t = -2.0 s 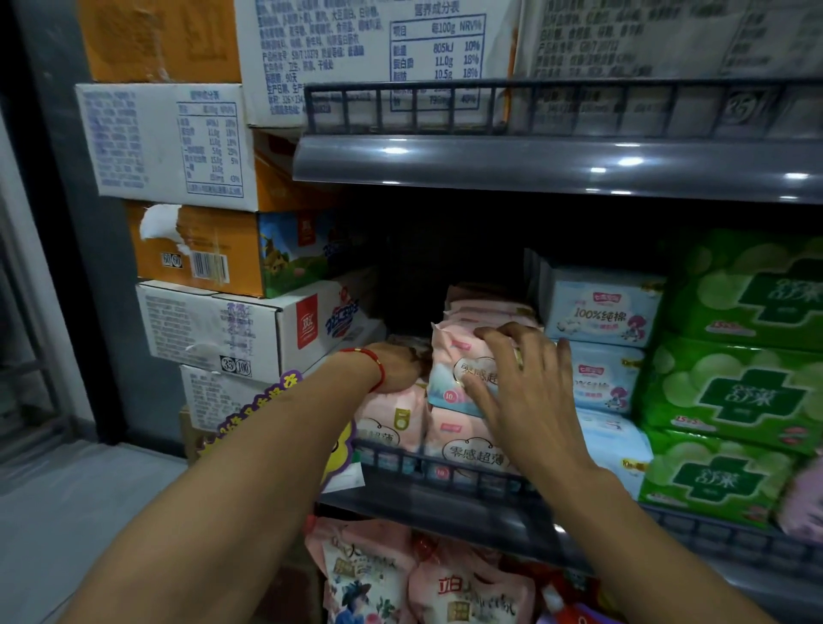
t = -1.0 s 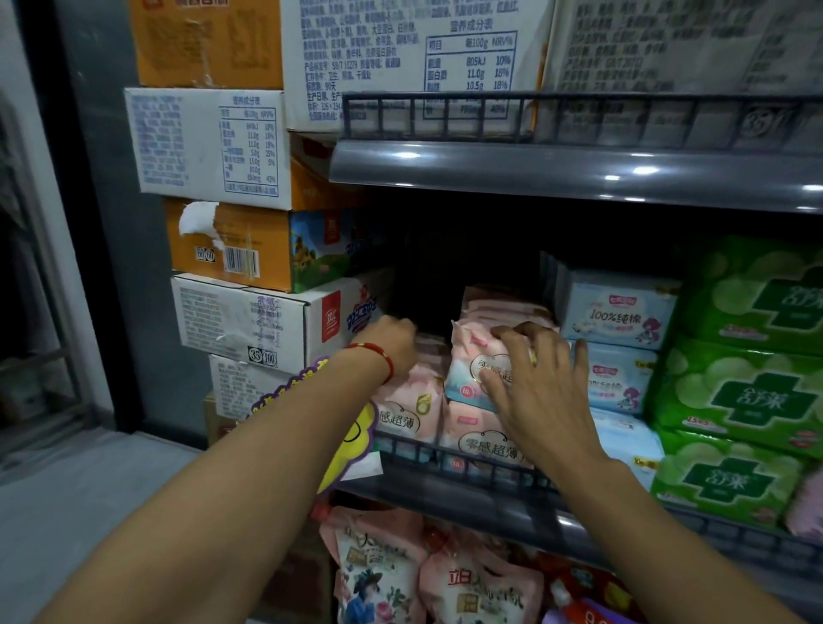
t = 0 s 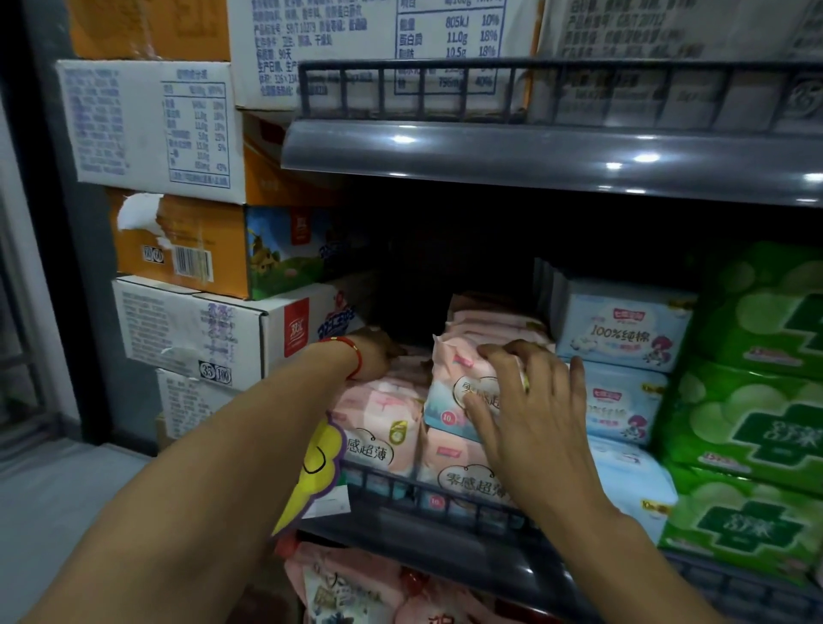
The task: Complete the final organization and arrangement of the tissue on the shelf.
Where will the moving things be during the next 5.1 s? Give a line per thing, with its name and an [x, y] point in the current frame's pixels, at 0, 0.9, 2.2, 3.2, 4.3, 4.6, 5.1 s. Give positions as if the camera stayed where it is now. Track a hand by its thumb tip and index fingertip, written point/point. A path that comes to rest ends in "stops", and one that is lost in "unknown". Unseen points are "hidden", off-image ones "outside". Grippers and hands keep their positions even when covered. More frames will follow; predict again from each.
left hand: [380, 360]/[395, 356] [368, 385]/[378, 374] outside outside outside outside outside
right hand: [477, 393]/[494, 356] [472, 406]/[491, 355] outside outside outside outside outside

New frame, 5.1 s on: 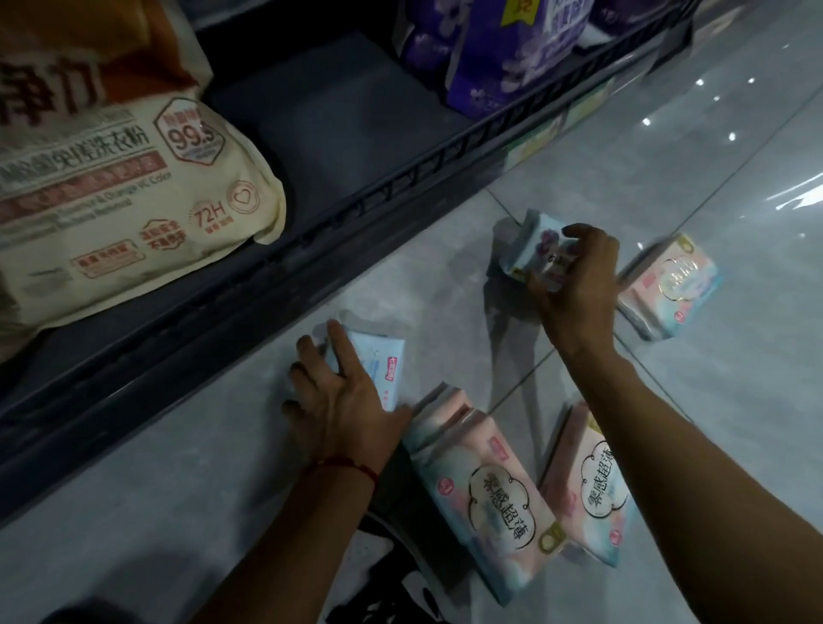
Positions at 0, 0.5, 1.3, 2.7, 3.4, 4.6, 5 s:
light blue tissue pack: [369, 369] [350, 397] [294, 486] hidden hidden hidden hidden
light blue tissue pack: [540, 251] [480, 294] [466, 374] hidden hidden hidden hidden
left hand: [412, 405]/[329, 321] [329, 386]/[319, 368] [296, 508]/[288, 482] unknown
right hand: [526, 275]/[567, 236] [523, 297]/[521, 290] [493, 363]/[489, 325] unknown

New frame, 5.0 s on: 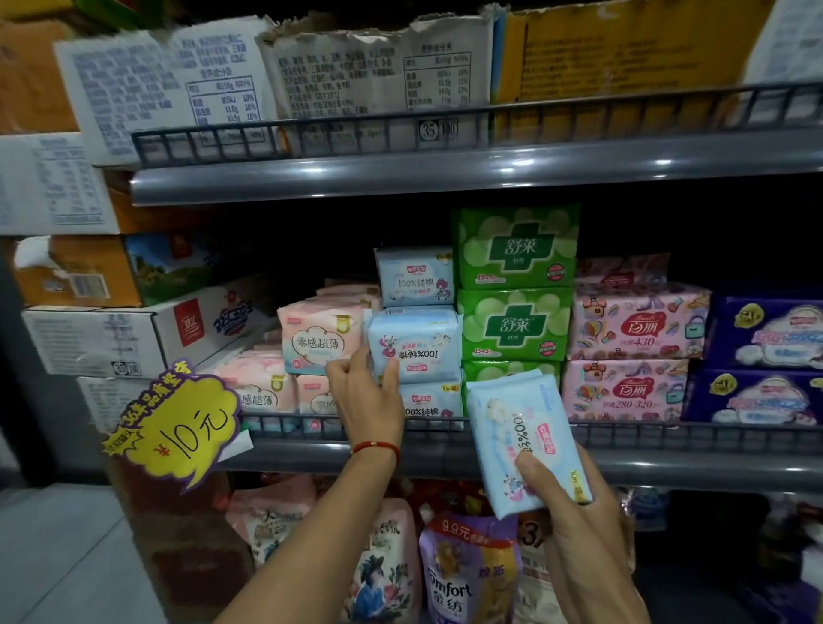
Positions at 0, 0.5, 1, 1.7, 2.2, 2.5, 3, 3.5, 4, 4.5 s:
light blue tissue pack: [527, 441] [480, 355] [393, 289] [392, 282] [402, 280] [400, 281] [407, 280] [415, 294] stops
left hand: [395, 357]/[377, 353] [399, 358]/[377, 314] [386, 365]/[348, 316] [396, 340]/[376, 284] [413, 339]/[391, 280] [400, 343]/[384, 286] [401, 341]/[387, 286] [625, 561]/[613, 503] outside outside
right hand: [522, 476]/[533, 425] [485, 378]/[518, 312] [414, 300]/[416, 232] [416, 337]/[414, 259] [430, 331]/[424, 260] [432, 337]/[419, 262] [456, 339]/[436, 275] [677, 606]/[655, 560] outside outside

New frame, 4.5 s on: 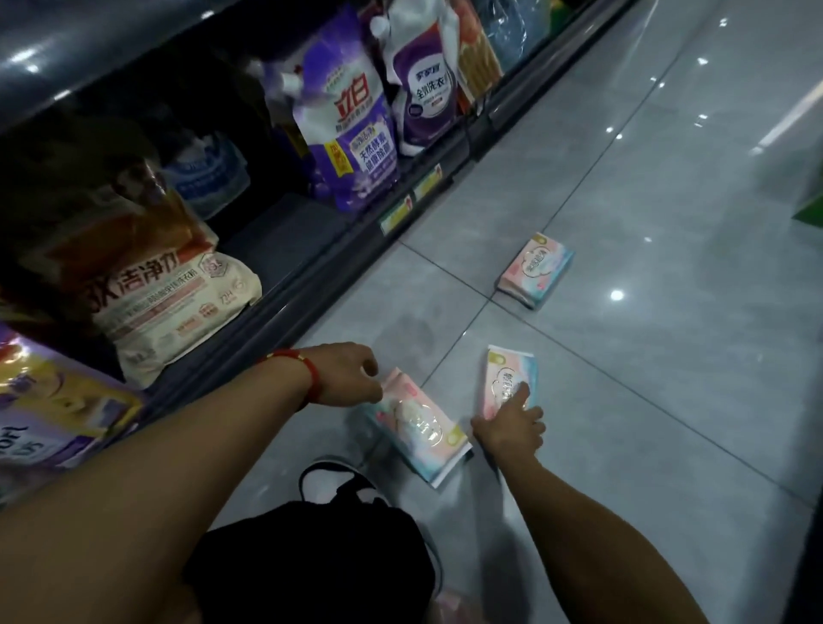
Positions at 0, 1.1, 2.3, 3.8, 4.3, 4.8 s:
pink and teal tissue pack: [509, 386] [416, 402] [388, 396] outside hidden hidden
pink and teal tissue pack: [535, 269] [535, 269] [453, 355] hidden hidden hidden
left hand: [381, 390]/[378, 365] [389, 381]/[377, 357] [372, 386]/[359, 381] unknown
right hand: [469, 416]/[526, 388] [440, 394]/[456, 396] [441, 382]/[448, 369] outside unknown

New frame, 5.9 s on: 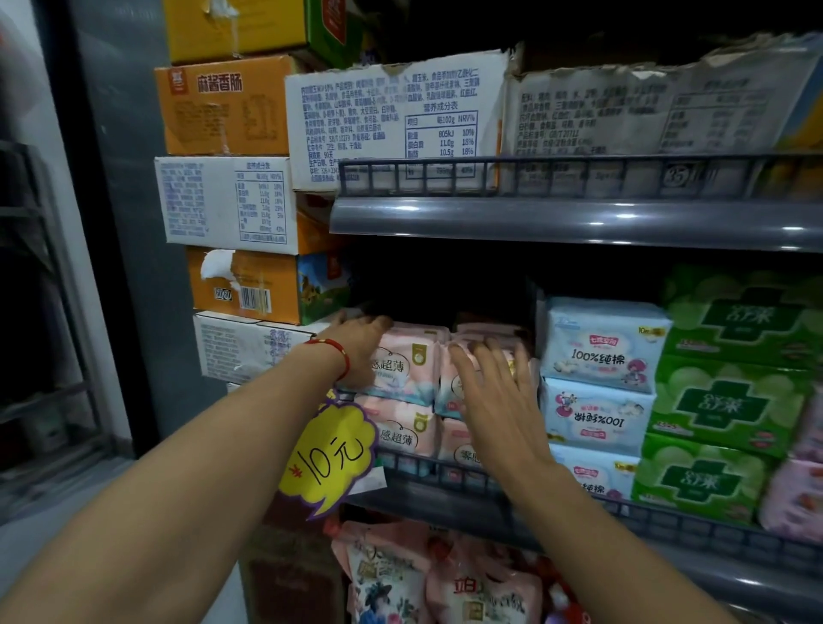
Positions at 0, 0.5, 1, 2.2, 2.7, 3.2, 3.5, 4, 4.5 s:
pink and teal tissue pack: hidden hidden outside outside outside [360, 414] [372, 383] [385, 374] [392, 369]
left hand: [363, 375]/[390, 321] [398, 392]/[419, 370] outside outside outside [328, 440]/[303, 346] [342, 409]/[335, 333] [352, 382]/[373, 326] [357, 373]/[390, 329]
right hand: [481, 432]/[464, 350] [495, 495]/[468, 439] outside outside outside [407, 438]/[420, 400] [410, 401]/[426, 386] [412, 388]/[440, 366] [450, 432]/[453, 387]

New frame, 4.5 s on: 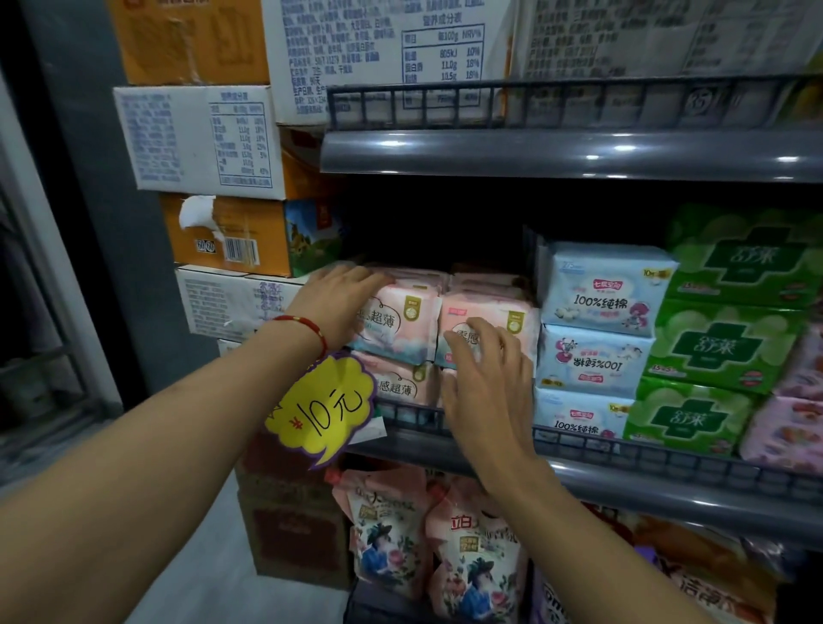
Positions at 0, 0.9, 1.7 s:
left hand: [353, 325]/[386, 280] [412, 344]/[407, 273] [421, 342]/[425, 274]
right hand: [450, 380]/[452, 336] [505, 419]/[467, 340] [504, 418]/[471, 356]

